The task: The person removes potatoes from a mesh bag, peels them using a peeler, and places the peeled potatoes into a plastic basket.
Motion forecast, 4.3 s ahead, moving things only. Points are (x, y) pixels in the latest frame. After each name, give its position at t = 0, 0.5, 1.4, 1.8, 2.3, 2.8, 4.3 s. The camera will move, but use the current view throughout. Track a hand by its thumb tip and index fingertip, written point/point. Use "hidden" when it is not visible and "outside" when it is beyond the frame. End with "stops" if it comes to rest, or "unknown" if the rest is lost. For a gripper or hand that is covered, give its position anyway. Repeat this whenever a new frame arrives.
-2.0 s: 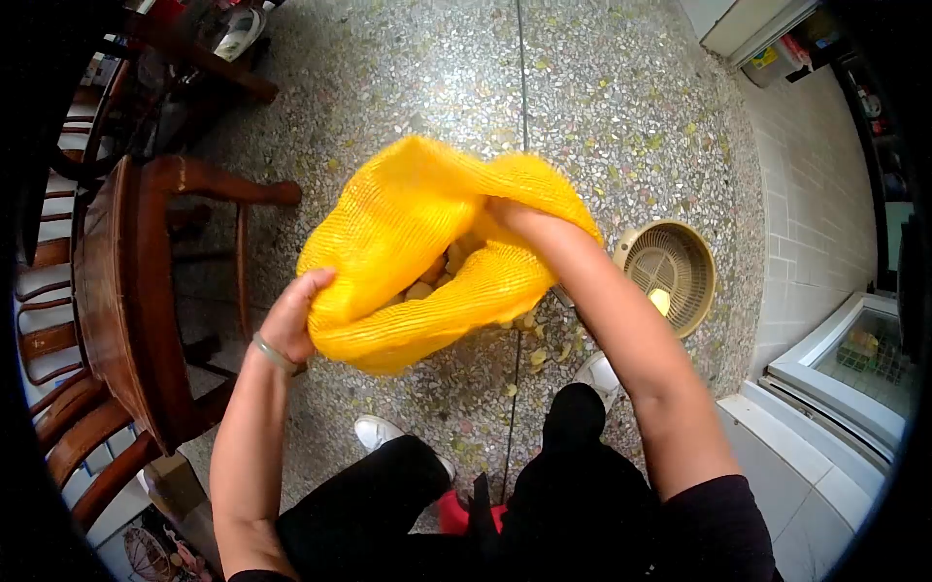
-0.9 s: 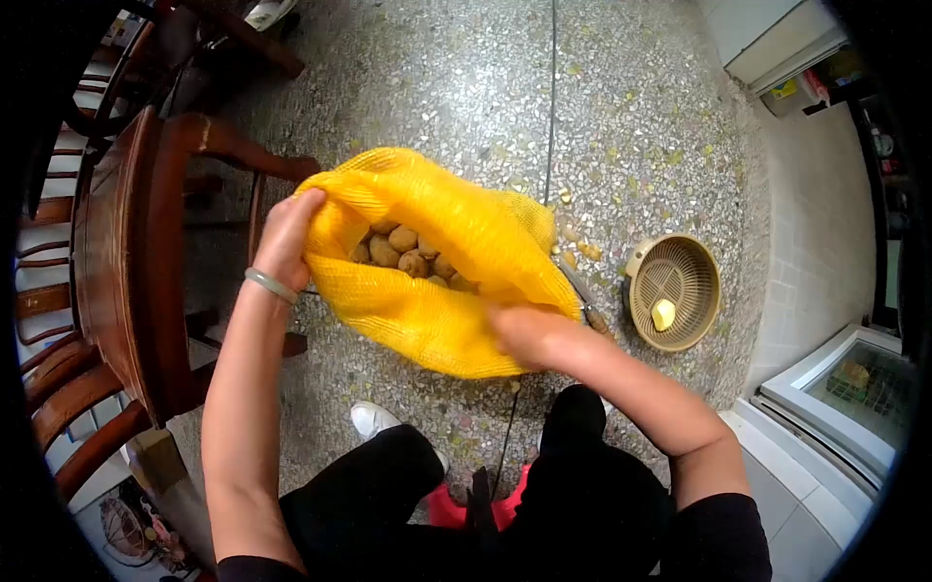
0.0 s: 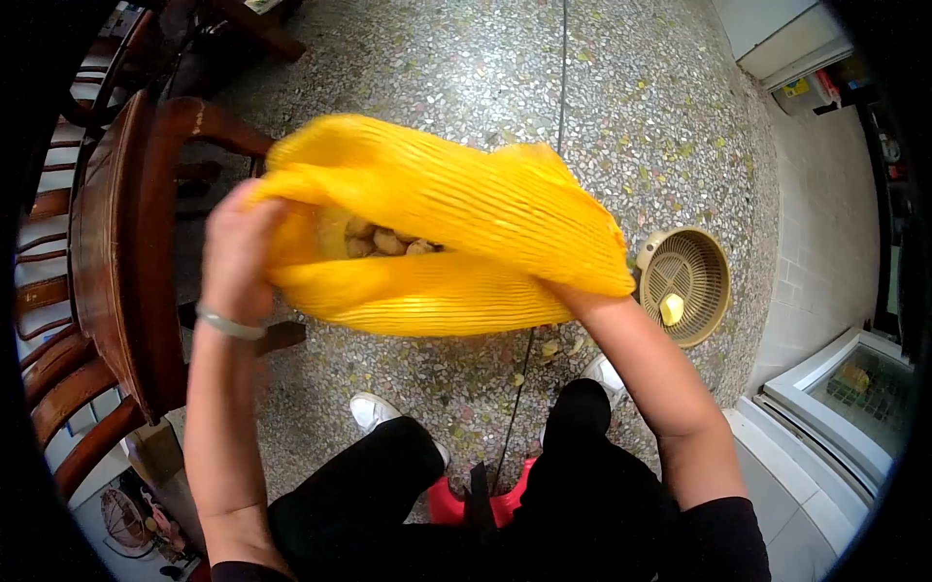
yellow mesh bag: (444, 233) (493, 171) (483, 137) (497, 120) (488, 147) (481, 157) (453, 202)
potato: hidden hidden hidden hidden hidden (454, 170) (559, 357)
left hand: (276, 198)/(291, 186) (337, 181)/(335, 160) (386, 108)/(381, 106) (353, 97)/(356, 95) (385, 127)/(384, 121) (367, 122)/(367, 121) (479, 408)/(473, 380)
right hand: (508, 222)/(503, 187) (569, 151)/(571, 121) (428, 147)/(424, 138) (490, 107)/(486, 84) (445, 122)/(442, 97) (449, 182)/(440, 146) (588, 346)/(596, 317)

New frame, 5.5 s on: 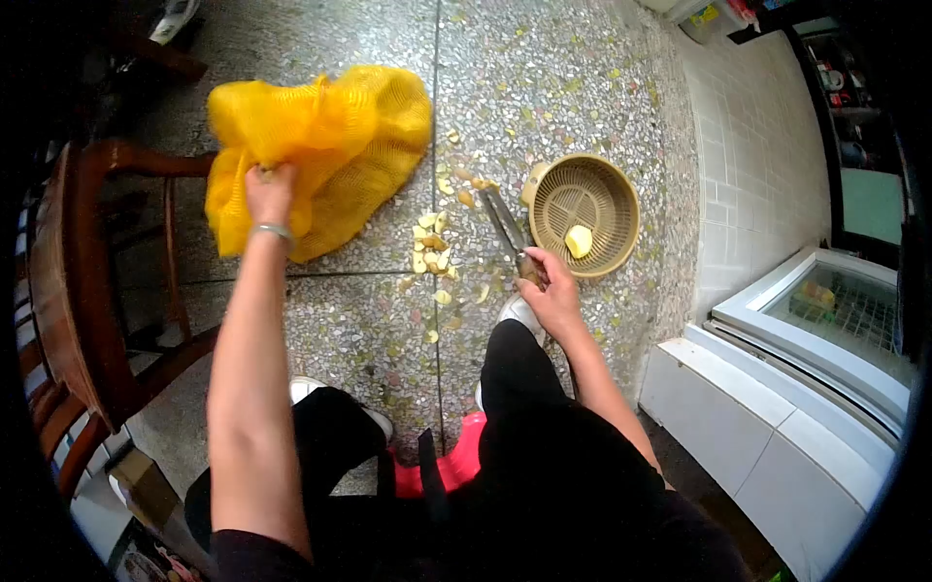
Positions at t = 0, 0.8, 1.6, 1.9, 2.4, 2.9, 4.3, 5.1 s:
yellow mesh bag: (315, 157) (305, 178) stops
potato: hidden outside (399, 450) (390, 448) (395, 442) (390, 438) (387, 475) (385, 485)
metal peeler with wooden handle: (514, 243) outside (473, 368) (408, 431) (419, 397) (400, 431) (414, 401) (382, 471)
left hand: (303, 162)/(296, 163) outside/(391, 538) (412, 475)/(392, 422) (419, 469)/(405, 415) (407, 471)/(395, 408) (413, 473)/(400, 419) (334, 463)/(389, 445) (326, 476)/(388, 452)
right hand: (521, 282)/(527, 253) outside/(783, 578) (494, 394)/(496, 369) (457, 445)/(458, 420) (467, 426)/(466, 403) (454, 444)/(451, 422) (459, 442)/(452, 419) (444, 487)/(442, 462)

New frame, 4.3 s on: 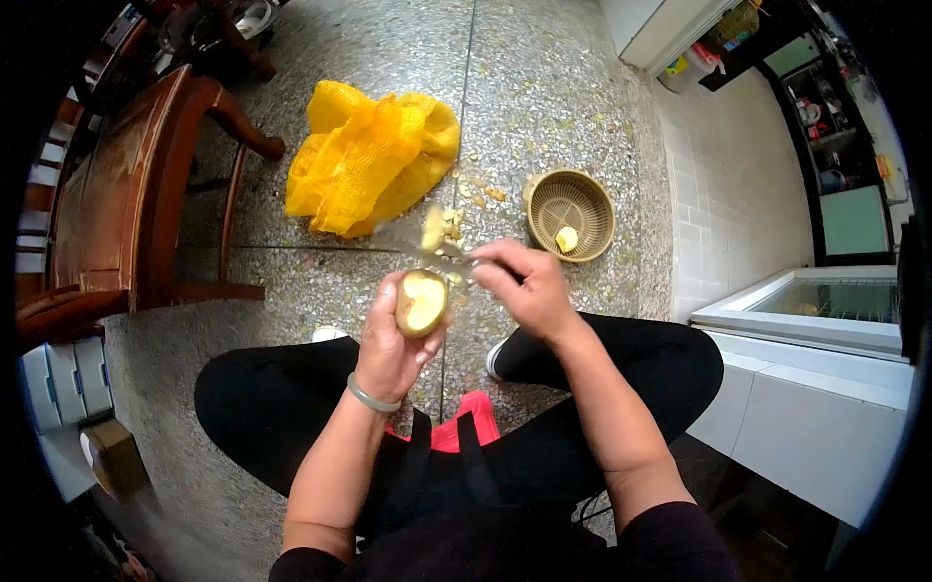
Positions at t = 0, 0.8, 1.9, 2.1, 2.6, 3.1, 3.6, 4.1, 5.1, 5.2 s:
potato: (421, 303) (418, 309) (424, 306) (434, 302) (426, 313) (427, 287) (415, 293) (406, 298) (399, 299) (408, 299)
metal peeler with wooden handle: (449, 256) (418, 302) (466, 251) (486, 236) (482, 248) (473, 244) (444, 268) (412, 282) (470, 243) (435, 266)
left hand: (385, 279)/(428, 278) (378, 282)/(425, 285) (405, 301)/(423, 270) (415, 297)/(422, 260) (408, 307)/(425, 269) (413, 316)/(422, 249) (354, 273)/(416, 257) (351, 269)/(417, 255) (363, 266)/(410, 267) (368, 268)/(410, 266)
right hand: (480, 272)/(476, 258) (469, 291)/(470, 271) (497, 270)/(496, 256) (515, 258)/(515, 246) (507, 263)/(510, 251) (505, 261)/(499, 245) (480, 276)/(482, 255) (461, 288)/(461, 266) (498, 262)/(502, 250) (472, 281)/(476, 266)

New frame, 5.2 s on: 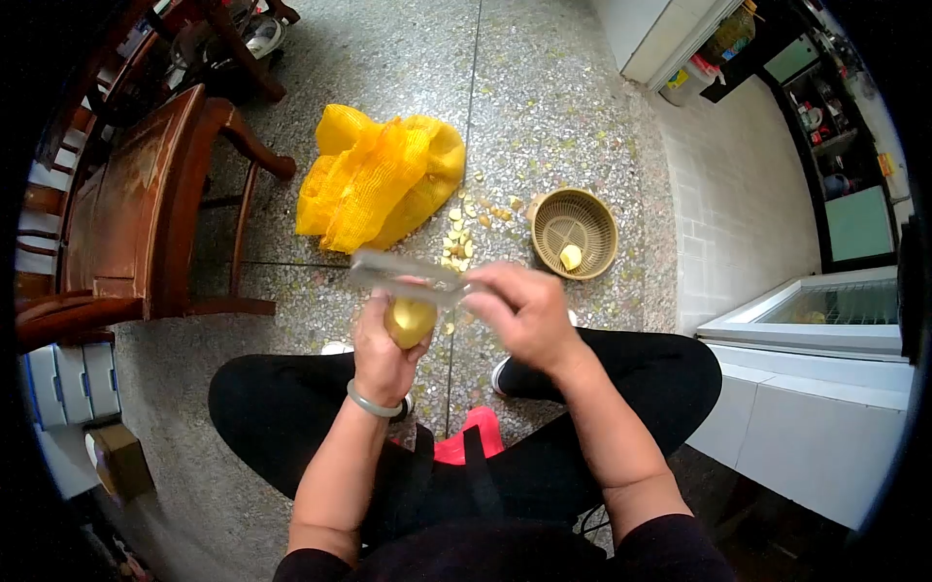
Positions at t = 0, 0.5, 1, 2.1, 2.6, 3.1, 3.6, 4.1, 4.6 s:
potato: (409, 314) (387, 325) (398, 317) (394, 302) (388, 303) (391, 306) (392, 299) (390, 300) (381, 304)
metal peeler with wooden handle: (434, 284) (486, 258) (419, 294) (453, 250) (469, 248) (445, 262) (430, 313) (402, 318) (464, 248)
left hand: (372, 285)/(412, 284) (363, 288)/(401, 290) (369, 288)/(401, 289) (348, 279)/(407, 278) (350, 279)/(400, 277) (356, 280)/(400, 276) (353, 282)/(393, 274) (352, 284)/(390, 273) (347, 278)/(391, 266)
right hand: (468, 298)/(473, 283) (510, 273)/(515, 263) (461, 299)/(468, 276) (476, 276)/(478, 264) (492, 271)/(497, 259) (475, 285)/(479, 265) (466, 307)/(461, 319) (443, 324)/(449, 298) (484, 270)/(492, 268)

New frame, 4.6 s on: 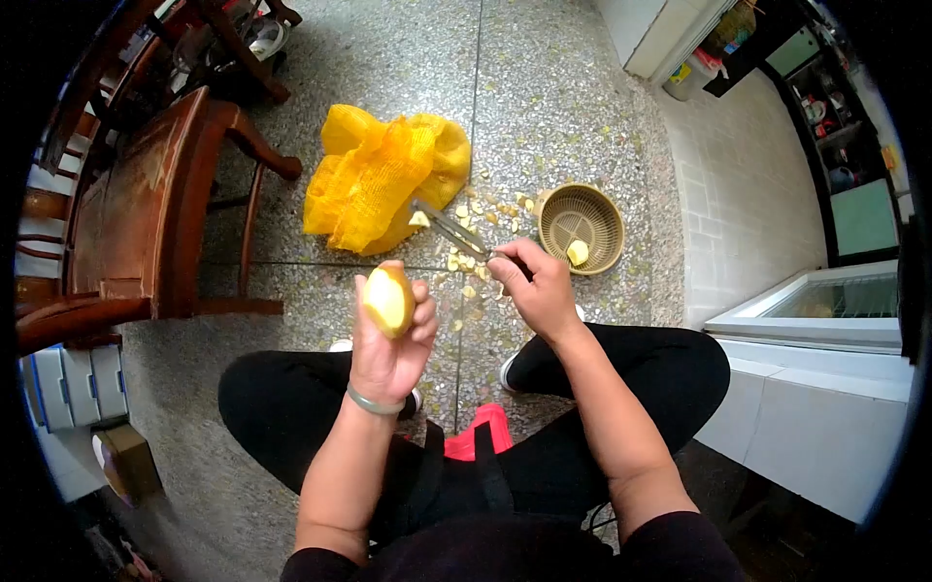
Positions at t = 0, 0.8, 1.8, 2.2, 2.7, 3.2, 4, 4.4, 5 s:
potato: (389, 300) (399, 321) (431, 289) (434, 290) (430, 302) (430, 296) (438, 295) (425, 295) (437, 294)
metal peeler with wooden handle: (470, 243) (477, 254) (498, 211) (460, 259) (490, 246) (472, 260) (477, 242) (489, 246) (459, 264)
left hand: (354, 274)/(398, 261) (376, 279)/(404, 277) (435, 299)/(419, 260) (443, 304)/(424, 262) (427, 318)/(428, 263) (427, 316)/(424, 267) (439, 316)/(421, 262) (433, 318)/(414, 262) (425, 304)/(422, 258)
right hand: (491, 264)/(499, 262) (500, 268)/(503, 261) (522, 238)/(515, 247) (496, 277)/(497, 258) (511, 261)/(514, 257) (507, 273)/(506, 261) (515, 266)/(513, 255) (517, 264)/(516, 261) (492, 281)/(485, 274)

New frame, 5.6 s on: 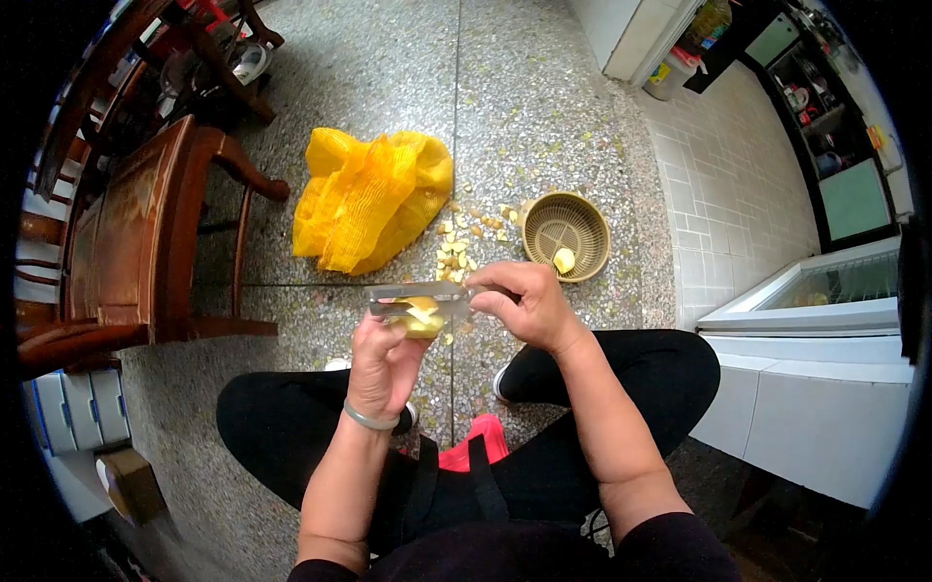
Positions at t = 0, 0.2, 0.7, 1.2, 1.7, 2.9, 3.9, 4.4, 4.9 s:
metal peeler with wooden handle: (443, 298) (463, 271) (445, 289) (454, 261) (428, 300) (433, 282) (412, 309) (476, 259) (411, 315)
left hand: (403, 321)/(409, 286) (392, 331)/(403, 288) (404, 337)/(399, 286) (389, 312)/(402, 280) (392, 321)/(391, 287) (394, 316)/(404, 279) (413, 331)/(401, 289) (410, 336)/(387, 286) (395, 320)/(393, 279)
right hand: (474, 302)/(476, 286) (489, 284)/(492, 274) (477, 293)/(479, 278) (487, 278)/(486, 263) (463, 303)/(471, 281) (471, 295)/(474, 278) (455, 312)/(460, 287) (501, 271)/(504, 266) (457, 319)/(461, 295)

